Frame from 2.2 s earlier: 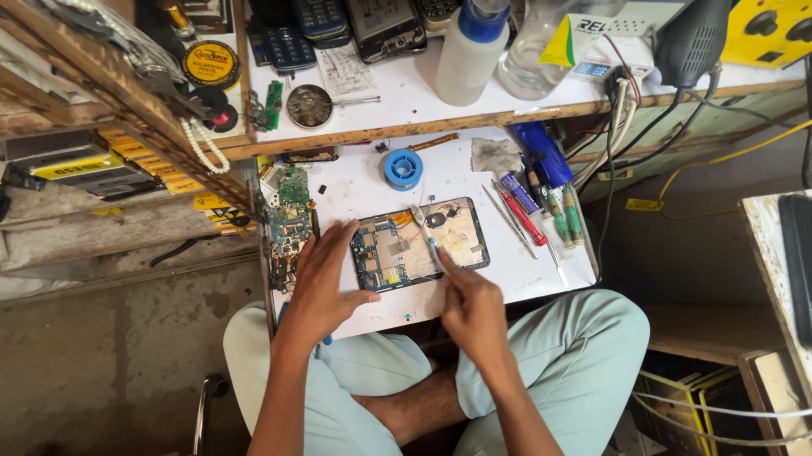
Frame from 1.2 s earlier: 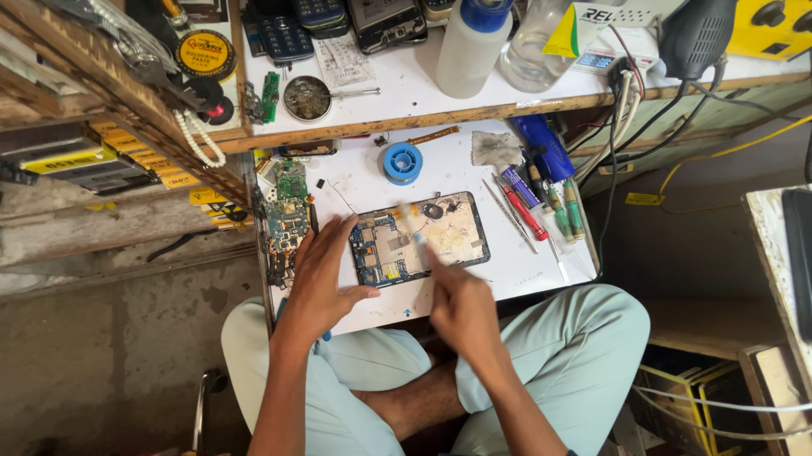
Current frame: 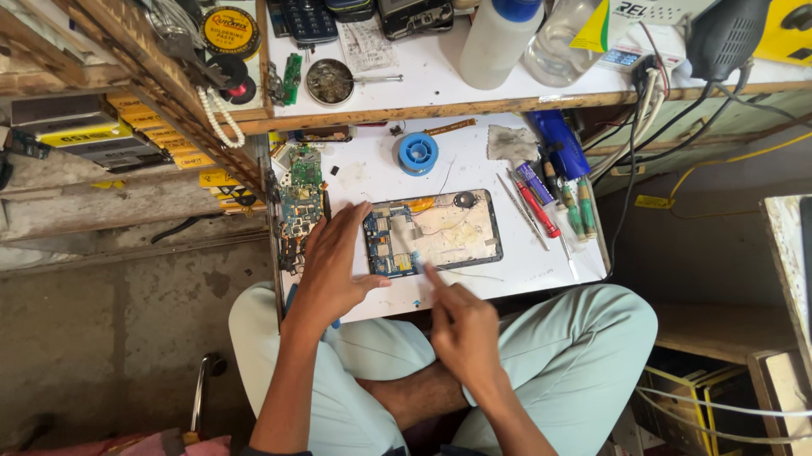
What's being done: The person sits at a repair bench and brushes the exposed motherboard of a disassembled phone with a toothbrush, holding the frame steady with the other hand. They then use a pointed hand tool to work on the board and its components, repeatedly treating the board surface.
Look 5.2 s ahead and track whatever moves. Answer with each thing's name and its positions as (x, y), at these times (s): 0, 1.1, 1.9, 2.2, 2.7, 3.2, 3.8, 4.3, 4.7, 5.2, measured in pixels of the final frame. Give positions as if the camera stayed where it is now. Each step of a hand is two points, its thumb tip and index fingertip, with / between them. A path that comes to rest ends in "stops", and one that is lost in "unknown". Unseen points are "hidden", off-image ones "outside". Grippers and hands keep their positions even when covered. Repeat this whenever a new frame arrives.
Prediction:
blue and white toothbrush: (417, 257) (438, 294) (437, 294) (431, 281) (427, 273) (413, 270) (415, 277) (426, 273) (449, 263) (445, 266)
right hand: (442, 298)/(431, 261) (454, 342)/(448, 306) (453, 338)/(449, 303) (446, 324)/(440, 291) (440, 320)/(436, 285) (430, 315)/(424, 282) (435, 322)/(428, 287) (478, 303)/(446, 268) (493, 284)/(471, 253) (492, 286)/(469, 257)

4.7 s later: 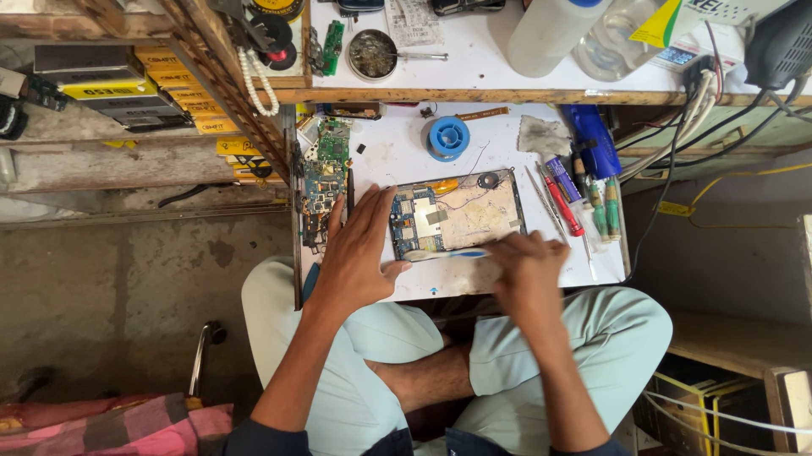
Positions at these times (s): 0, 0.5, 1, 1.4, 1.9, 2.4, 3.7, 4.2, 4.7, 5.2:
blue and white toothbrush: (462, 253) (458, 255) (454, 253) (455, 247) (447, 244) (422, 279) (422, 270) (415, 257) (424, 265) (430, 259)
right hand: (505, 278)/(486, 245) (503, 279)/(483, 249) (497, 282)/(479, 252) (501, 268)/(480, 241) (491, 261)/(471, 238) (448, 309)/(451, 303) (432, 304)/(432, 298) (424, 288)/(426, 285) (436, 297)/(439, 297) (440, 292)/(442, 292)

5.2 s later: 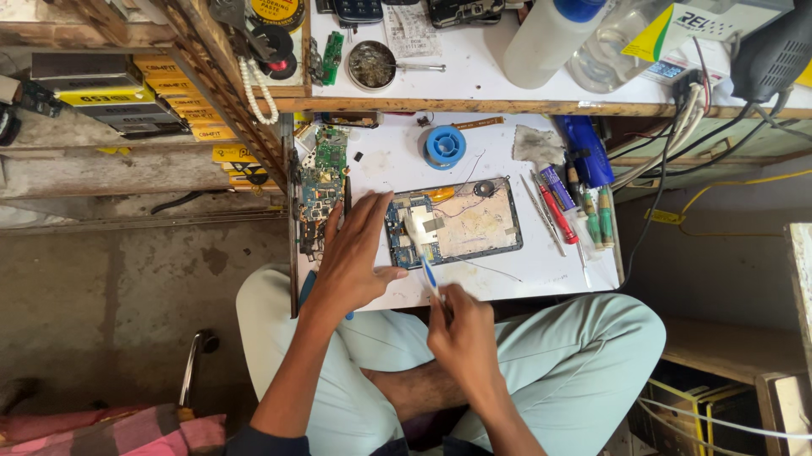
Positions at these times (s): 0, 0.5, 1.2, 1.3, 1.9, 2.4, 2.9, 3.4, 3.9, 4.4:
blue and white toothbrush: (426, 266) (419, 261) (418, 271) (416, 261) (420, 286) (418, 291) (410, 245) (420, 253) (426, 249) (437, 234)
right hand: (436, 299)/(438, 299) (431, 294)/(432, 291) (429, 303)/(432, 300) (428, 295)/(429, 291) (433, 321)/(437, 319) (428, 318)/(433, 321) (421, 277)/(422, 273) (427, 275)/(428, 275) (443, 281)/(439, 269) (472, 254)/(465, 248)

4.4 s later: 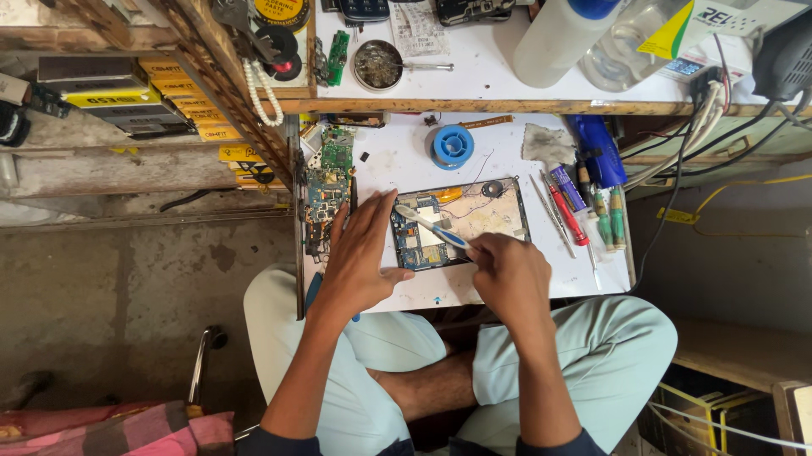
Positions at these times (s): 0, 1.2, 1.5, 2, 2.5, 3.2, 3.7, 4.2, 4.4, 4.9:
blue and white toothbrush: (444, 234) (483, 217) (478, 210) (486, 217) (445, 235) (454, 260) (433, 217) (444, 223) (477, 223) (456, 231)
right hand: (479, 254)/(472, 248) (518, 232)/(512, 226) (514, 228)/(508, 220) (518, 236)/(513, 231) (459, 266)/(459, 269) (472, 295)/(469, 288) (466, 246)/(463, 232) (483, 252)/(476, 238) (503, 255)/(498, 241) (476, 265)/(475, 263)

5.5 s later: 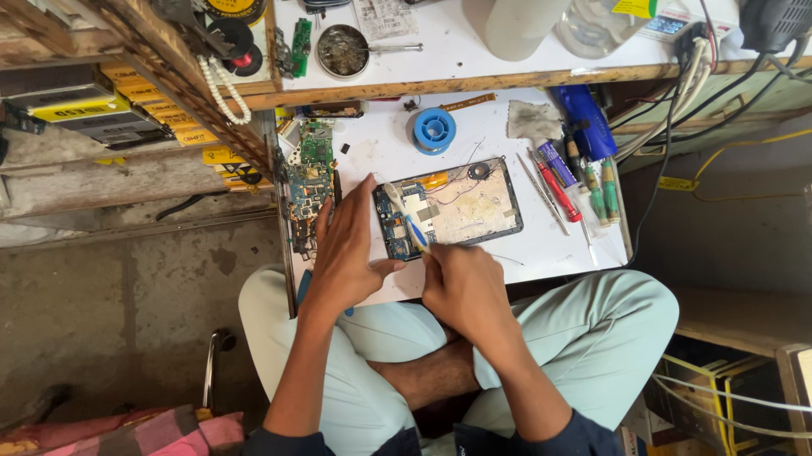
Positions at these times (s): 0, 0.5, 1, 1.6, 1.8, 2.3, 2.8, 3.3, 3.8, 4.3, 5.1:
blue and white toothbrush: (414, 229) (399, 218) (411, 264) (419, 287) (405, 257) (435, 268) (419, 290) (416, 289) (510, 256) (458, 256) (471, 252)
left hand: (401, 268)/(366, 177) (401, 269)/(363, 174) (402, 268)/(362, 175) (398, 269)/(368, 180) (400, 267)/(368, 178) (402, 268)/(371, 179) (397, 277)/(381, 192) (395, 292)/(380, 193) (399, 268)/(382, 192) (394, 265)/(383, 194) (392, 261)/(386, 195)
right hand: (430, 261)/(436, 266) (414, 253)/(418, 260) (428, 296)/(437, 306) (435, 320)/(443, 324) (424, 293)/(428, 298) (470, 294)/(461, 281) (437, 321)/(442, 321) (435, 326)/(437, 324) (559, 275)/(538, 254) (497, 258)/(487, 248) (512, 251)/(499, 241)

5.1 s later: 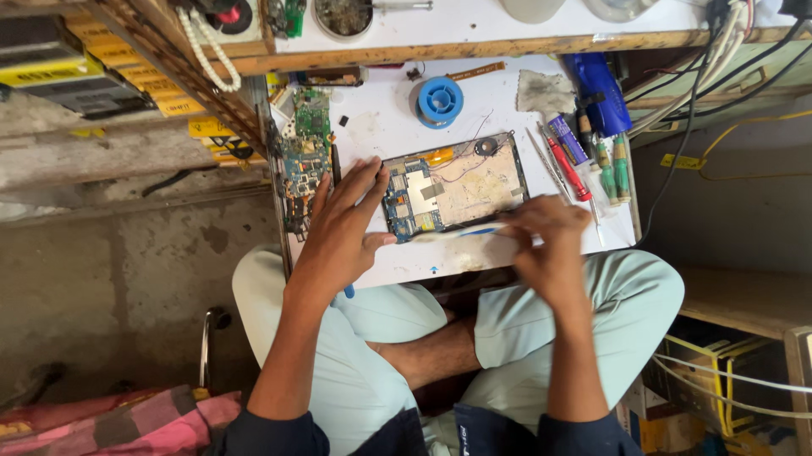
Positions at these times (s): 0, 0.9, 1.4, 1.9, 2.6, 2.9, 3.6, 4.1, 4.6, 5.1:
blue and white toothbrush: (472, 232) (509, 224) (536, 220) (503, 225) (544, 217) (530, 216) (608, 215) (546, 242) (531, 187) (536, 210)
left hand: (391, 241)/(385, 172) (406, 248)/(381, 172) (400, 243)/(380, 170) (411, 248)/(381, 172) (407, 245)/(383, 172) stops
right hand: (514, 231)/(502, 220) (551, 228)/(543, 216) (572, 227)/(573, 217) (542, 230)/(535, 219) (587, 228)/(578, 212) (579, 225)/(566, 209) (626, 240)/(628, 232) (558, 283)/(558, 260) (538, 222)/(539, 203) (546, 251)/(550, 236)

